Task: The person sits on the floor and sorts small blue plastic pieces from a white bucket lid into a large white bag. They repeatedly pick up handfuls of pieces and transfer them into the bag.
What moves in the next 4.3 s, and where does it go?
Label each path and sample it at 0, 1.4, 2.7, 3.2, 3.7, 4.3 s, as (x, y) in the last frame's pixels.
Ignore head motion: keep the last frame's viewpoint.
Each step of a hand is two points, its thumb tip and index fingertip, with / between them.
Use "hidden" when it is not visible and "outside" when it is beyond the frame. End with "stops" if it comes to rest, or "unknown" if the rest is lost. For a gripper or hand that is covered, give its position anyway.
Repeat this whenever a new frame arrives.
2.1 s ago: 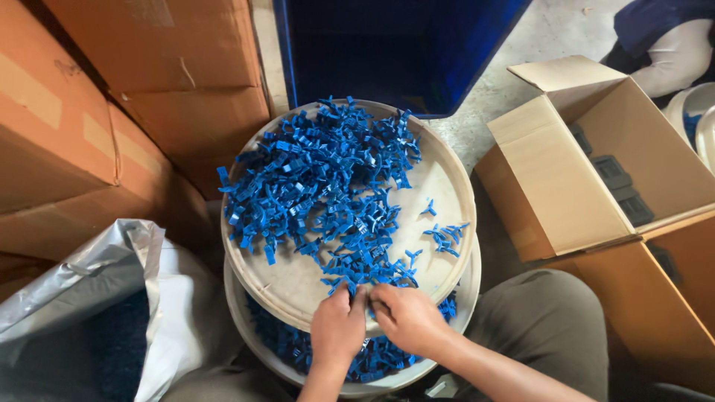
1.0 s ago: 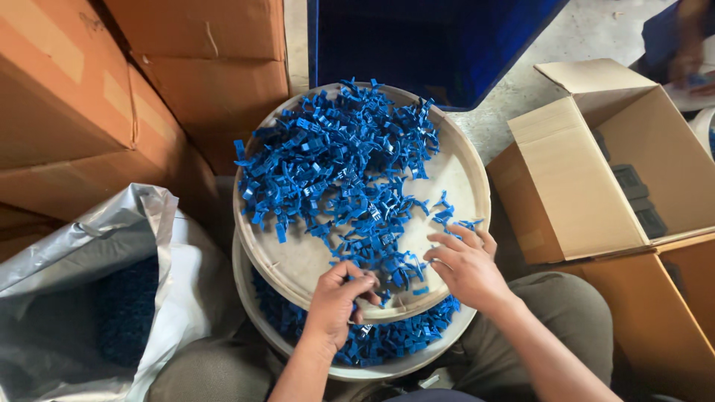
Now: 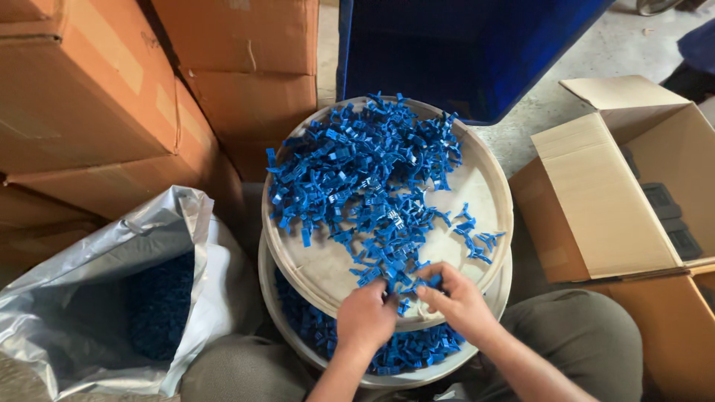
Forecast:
handful of blue plastic pieces: (390, 297) (384, 299) (391, 289) hidden hidden (391, 282)
left hand: (395, 293)/(388, 295) (381, 272)/(388, 281) (384, 277)/(387, 271) (228, 256)/(233, 254) (257, 240)/(266, 244) (403, 275)/(402, 272)
right hand: (417, 293)/(417, 281) (439, 271)/(425, 272) (410, 273)/(414, 277) unknown

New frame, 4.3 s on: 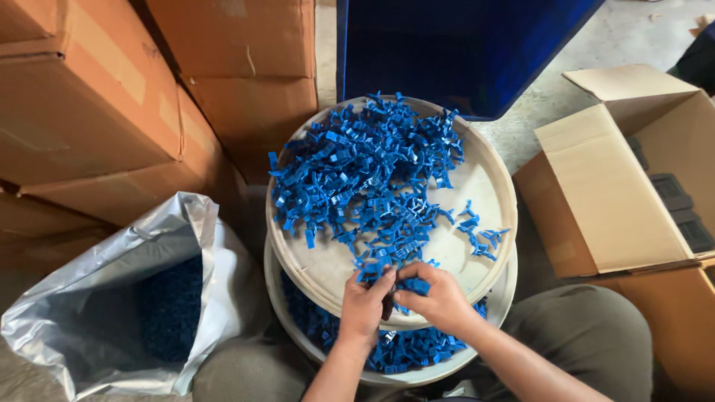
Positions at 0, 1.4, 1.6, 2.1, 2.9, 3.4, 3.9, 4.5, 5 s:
handful of blue plastic pieces: (380, 281) (364, 290) (360, 284) (393, 298) (366, 291) (360, 290) (364, 284) (375, 289) (292, 300)
left hand: (391, 273)/(391, 270) (363, 266)/(368, 264) (358, 266)/(359, 257) (398, 273)/(399, 284) (367, 266)/(370, 267) (359, 264)/(361, 260) (369, 262)/(366, 270) (360, 258)/(379, 269) (263, 274)/(272, 273)
right hand: (399, 296)/(399, 280) (457, 242)/(461, 230) (439, 266)/(440, 257) (420, 292)/(420, 284) (431, 276)/(433, 265) (422, 276)/(406, 262) (424, 273)/(427, 263) (397, 280)/(393, 267) (416, 260)/(414, 248)

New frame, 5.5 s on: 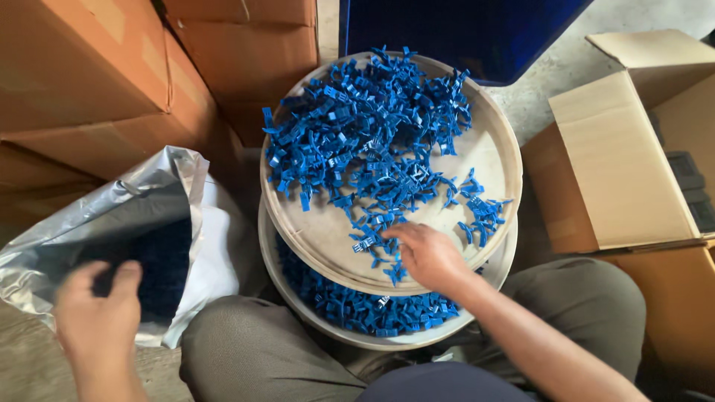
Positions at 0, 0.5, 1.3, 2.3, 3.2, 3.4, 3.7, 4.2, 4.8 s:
handful of blue plastic pieces: hidden hidden hidden hidden hidden hidden (370, 248) (382, 263) (377, 253)
left hand: (125, 263)/(101, 265) (372, 242)/(363, 230) (361, 236)/(364, 235) (329, 223)/(332, 227) (373, 238)/(374, 245) (381, 243)/(380, 246) (389, 247)/(390, 253) (376, 261)/(378, 250) (368, 239)/(371, 236)
right hand: (398, 250)/(387, 237) (404, 275)/(404, 255) (429, 253)/(427, 241) (375, 257)/(366, 238) (431, 248)/(431, 236) (410, 262)/(410, 254) (396, 274)/(397, 263) (409, 242)/(402, 222) (449, 212)/(449, 204)

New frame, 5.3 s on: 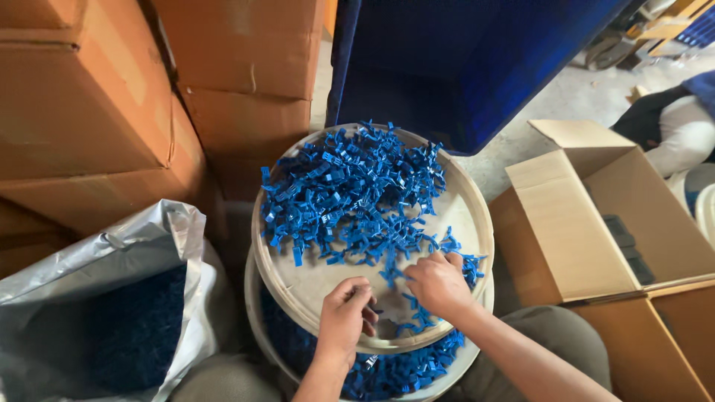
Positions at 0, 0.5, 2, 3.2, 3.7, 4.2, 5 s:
left hand: (367, 285)/(372, 282) (385, 284)/(387, 293) (366, 277)/(368, 285) (368, 314)/(374, 303) (361, 312)/(360, 299) (372, 300)/(375, 283) (366, 302)/(361, 280)
right hand: (410, 281)/(407, 273) (413, 277)/(411, 273) (401, 278)/(405, 270) (411, 262)/(417, 254) (427, 259)/(428, 258) (405, 282)/(409, 276) (394, 305)/(408, 303)

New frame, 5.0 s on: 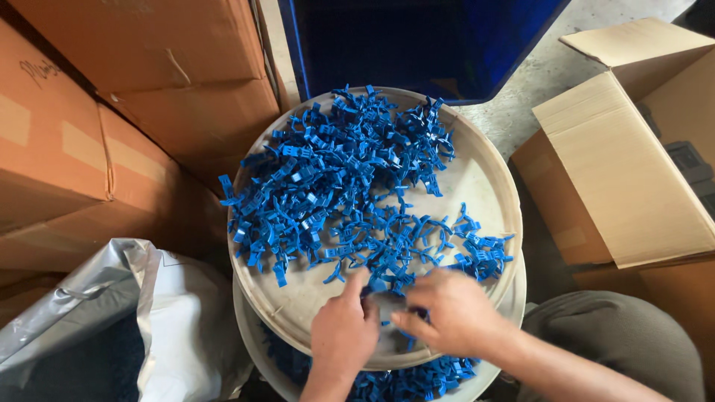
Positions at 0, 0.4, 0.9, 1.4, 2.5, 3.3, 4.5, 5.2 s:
handful of blue plastic pieces: (370, 304) (363, 316) (357, 309) (375, 311) (385, 303) (370, 295) (383, 305) (351, 312)
left hand: (372, 305)/(366, 278) (368, 293)/(371, 298) (363, 283)/(365, 282) (371, 280)/(377, 292) (380, 307)/(386, 290) (383, 287)/(384, 290) (382, 311)/(390, 301) (356, 280)/(356, 280)
right hand: (401, 315)/(419, 308) (410, 280)/(417, 273) (408, 301)/(395, 280) (412, 331)/(391, 318) (411, 299)/(405, 275) (399, 310)/(406, 306) (400, 315)/(397, 302) (386, 327)/(387, 320)

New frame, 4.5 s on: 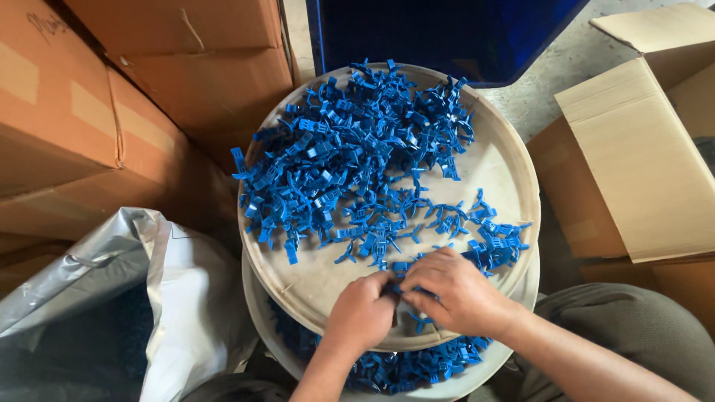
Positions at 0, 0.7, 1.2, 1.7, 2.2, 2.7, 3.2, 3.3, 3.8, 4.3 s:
handful of blue plastic pieces: (391, 288) (358, 294) (381, 278) (387, 297) (383, 286) (383, 287) (387, 276) (384, 277) (389, 281) (390, 292)
left hand: (389, 294)/(397, 285) (365, 262)/(364, 262) (391, 279)/(382, 291) (377, 296)/(374, 289) (378, 292)/(374, 280) (393, 288)/(392, 278) (408, 276)/(407, 267) (408, 275)/(408, 266) (406, 278)/(399, 283) (388, 260)/(398, 285)
right hand: (409, 299)/(407, 286) (394, 310)/(396, 303) (408, 328)/(402, 318) (432, 304)/(427, 295) (405, 259)/(398, 236) (419, 263)/(423, 248) (412, 280)/(405, 271) (408, 283)/(401, 273) (412, 286)/(412, 276) (415, 285)/(406, 270)

